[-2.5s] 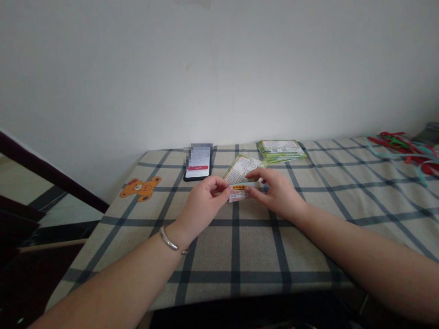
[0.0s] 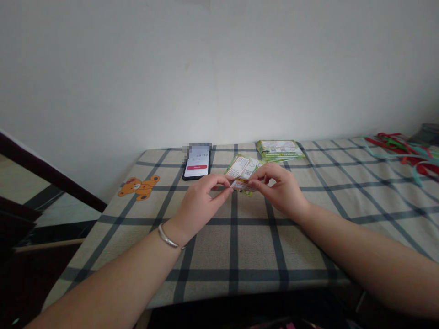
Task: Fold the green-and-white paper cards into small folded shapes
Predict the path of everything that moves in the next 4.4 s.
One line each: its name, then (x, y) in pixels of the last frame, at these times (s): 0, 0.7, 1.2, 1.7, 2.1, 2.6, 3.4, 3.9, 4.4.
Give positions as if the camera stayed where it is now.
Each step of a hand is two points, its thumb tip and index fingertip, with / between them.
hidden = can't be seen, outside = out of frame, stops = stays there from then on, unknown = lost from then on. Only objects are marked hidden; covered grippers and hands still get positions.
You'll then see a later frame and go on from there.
folded printed paper card: (241, 186) (240, 187) (242, 187) (240, 194) (236, 190) (235, 189) (237, 194) stops
left hand: (229, 189)/(230, 188) (229, 188)/(229, 189) (232, 189)/(227, 191) (234, 191)/(236, 191) (228, 184)/(230, 183) (228, 185)/(229, 176) (227, 186)/(230, 185) (226, 190)/(227, 190) (228, 190)/(228, 190)
right hand: (248, 181)/(250, 184) (248, 184)/(250, 186) (249, 182)/(251, 185) (244, 190)/(248, 194) (243, 192)/(243, 186) (244, 188)/(245, 181) (245, 187)/(246, 185) (243, 190)/(245, 189) (242, 191)/(245, 190)

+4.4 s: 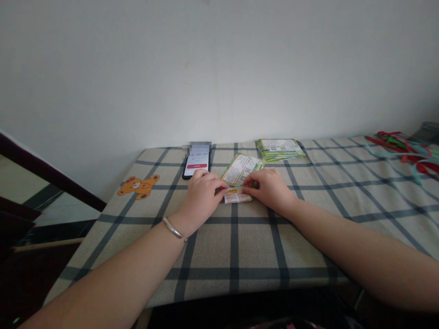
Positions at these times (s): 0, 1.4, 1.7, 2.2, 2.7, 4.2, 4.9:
left hand: (228, 189)/(228, 189) (230, 197)/(230, 200) (228, 197)/(229, 200) (229, 199)/(230, 198) (227, 201)/(228, 197) (230, 203)/(230, 195) (227, 204)/(226, 196)
right hand: (242, 190)/(245, 189) (240, 198)/(237, 199) (238, 206)/(229, 205) (238, 206)/(226, 204) (238, 211)/(227, 206) (248, 208)/(241, 208) (253, 207)/(248, 209)

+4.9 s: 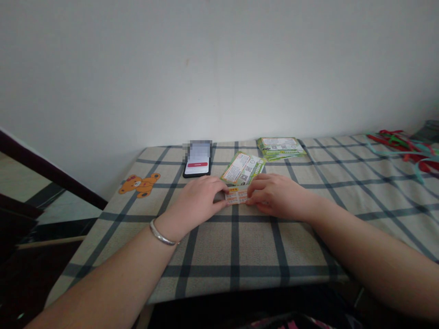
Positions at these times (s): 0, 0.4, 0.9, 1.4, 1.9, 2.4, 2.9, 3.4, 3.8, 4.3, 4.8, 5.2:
folded printed paper card: (237, 196) (238, 194) (239, 194) (237, 193) (238, 194) (238, 185) (242, 190) (239, 189) (236, 188) (238, 192) stops
left hand: (228, 202)/(227, 194) (229, 202)/(223, 200) (229, 202)/(223, 200) (231, 200)/(227, 185) (230, 198)/(229, 182) (232, 197)/(235, 173) (229, 194)/(241, 178) (228, 193)/(234, 177) (223, 188)/(230, 176) (227, 193)/(236, 188) (230, 199)/(233, 197) (235, 200)/(237, 199)
right hand: (254, 205)/(249, 208) (256, 205)/(252, 207) (258, 205)/(252, 208) (255, 201)/(248, 204) (251, 192)/(245, 185) (255, 186)/(252, 186) (256, 187)/(253, 189) (253, 192)/(244, 192) (246, 207)/(241, 206) (254, 202)/(244, 204) (253, 198)/(247, 200) (248, 190)/(247, 194)

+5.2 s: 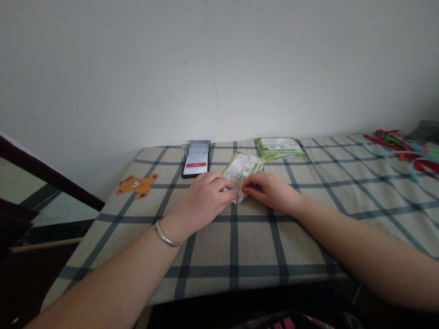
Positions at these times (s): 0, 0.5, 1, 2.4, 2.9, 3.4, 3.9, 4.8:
right hand: (246, 190)/(245, 194) (241, 188)/(242, 191) (242, 189)/(242, 192) (248, 193)/(244, 195) (248, 193)/(246, 195) (248, 193)/(245, 194) (247, 193)/(244, 194) (249, 201)/(242, 201)

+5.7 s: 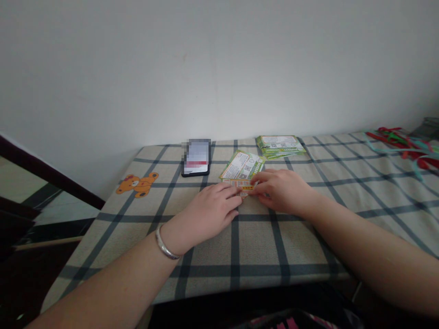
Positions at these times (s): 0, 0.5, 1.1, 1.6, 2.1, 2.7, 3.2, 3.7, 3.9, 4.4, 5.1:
left hand: (237, 210)/(242, 203) (237, 213)/(244, 203) (237, 211)/(243, 204) (234, 209)/(244, 202) (234, 207)/(240, 208) (234, 203)/(240, 197) (235, 200)/(235, 199) (228, 190)/(231, 190) (228, 190)/(231, 189) (224, 194)/(232, 192) (227, 187)/(228, 182)
right hand: (259, 194)/(253, 195) (261, 191)/(260, 193) (263, 189)/(260, 191) (263, 188)/(259, 190) (258, 186)/(257, 188) (256, 185)/(259, 187) (246, 194)/(246, 192) (248, 191)/(242, 182) (250, 186)/(242, 180) (254, 183)/(250, 183) (252, 183)/(251, 182)

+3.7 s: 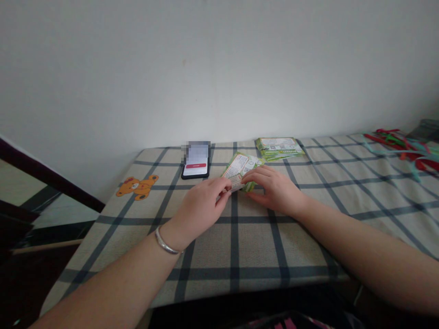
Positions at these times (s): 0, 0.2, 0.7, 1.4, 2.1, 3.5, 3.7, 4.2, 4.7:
left hand: (227, 193)/(230, 192) (227, 192)/(230, 191) (224, 197)/(232, 195) (227, 189)/(228, 185) (226, 192)/(237, 187) (232, 208)/(242, 198) (233, 209)/(243, 201) (233, 211)/(244, 203) (233, 213)/(242, 202)
right hand: (248, 193)/(242, 184) (250, 188)/(241, 182) (253, 185)/(249, 186) (251, 186)/(250, 185) (250, 183)/(247, 177) (255, 193)/(250, 195) (255, 193)/(250, 195) (249, 188)/(248, 189) (244, 187)/(242, 189)

